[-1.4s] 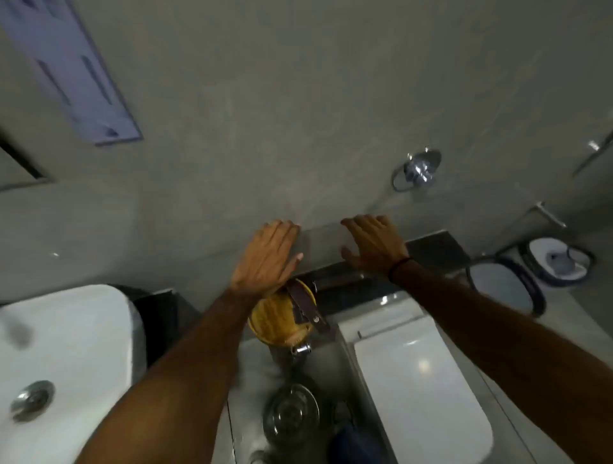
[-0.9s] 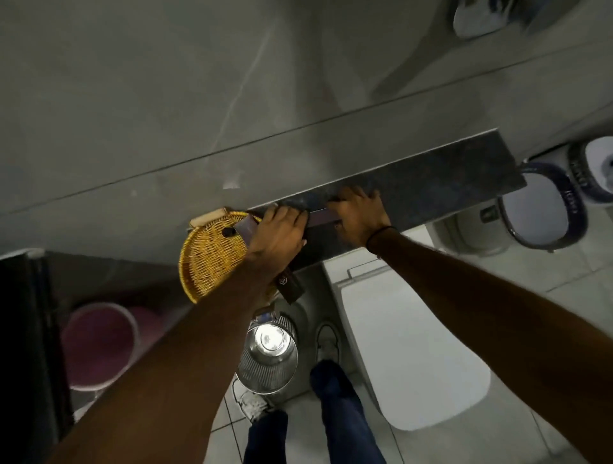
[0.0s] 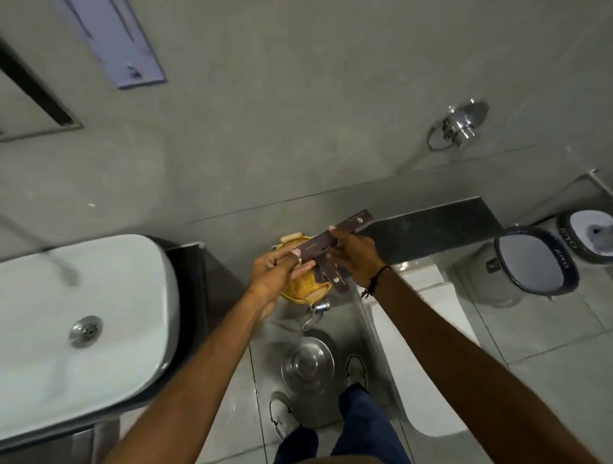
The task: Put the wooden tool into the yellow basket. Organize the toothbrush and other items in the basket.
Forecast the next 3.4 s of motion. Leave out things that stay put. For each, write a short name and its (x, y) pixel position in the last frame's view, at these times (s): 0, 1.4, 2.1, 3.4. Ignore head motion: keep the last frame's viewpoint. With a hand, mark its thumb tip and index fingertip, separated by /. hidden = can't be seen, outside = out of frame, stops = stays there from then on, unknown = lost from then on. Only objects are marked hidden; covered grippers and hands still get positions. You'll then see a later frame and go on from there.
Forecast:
long brown cardboard box: (329, 238) (323, 249) (321, 356) (304, 337)
white toothbrush: hidden (259, 253) (281, 279) (302, 266)
small toothpaste tube with red cap: hidden (247, 279) (262, 300) (281, 271)
left hand: (300, 254)/(303, 247) (230, 265)/(238, 284) (246, 279)/(249, 301) (282, 272)/(284, 274)
right hand: (329, 231)/(332, 237) (314, 248)/(326, 246) (304, 356)/(315, 351) (305, 272)/(313, 263)

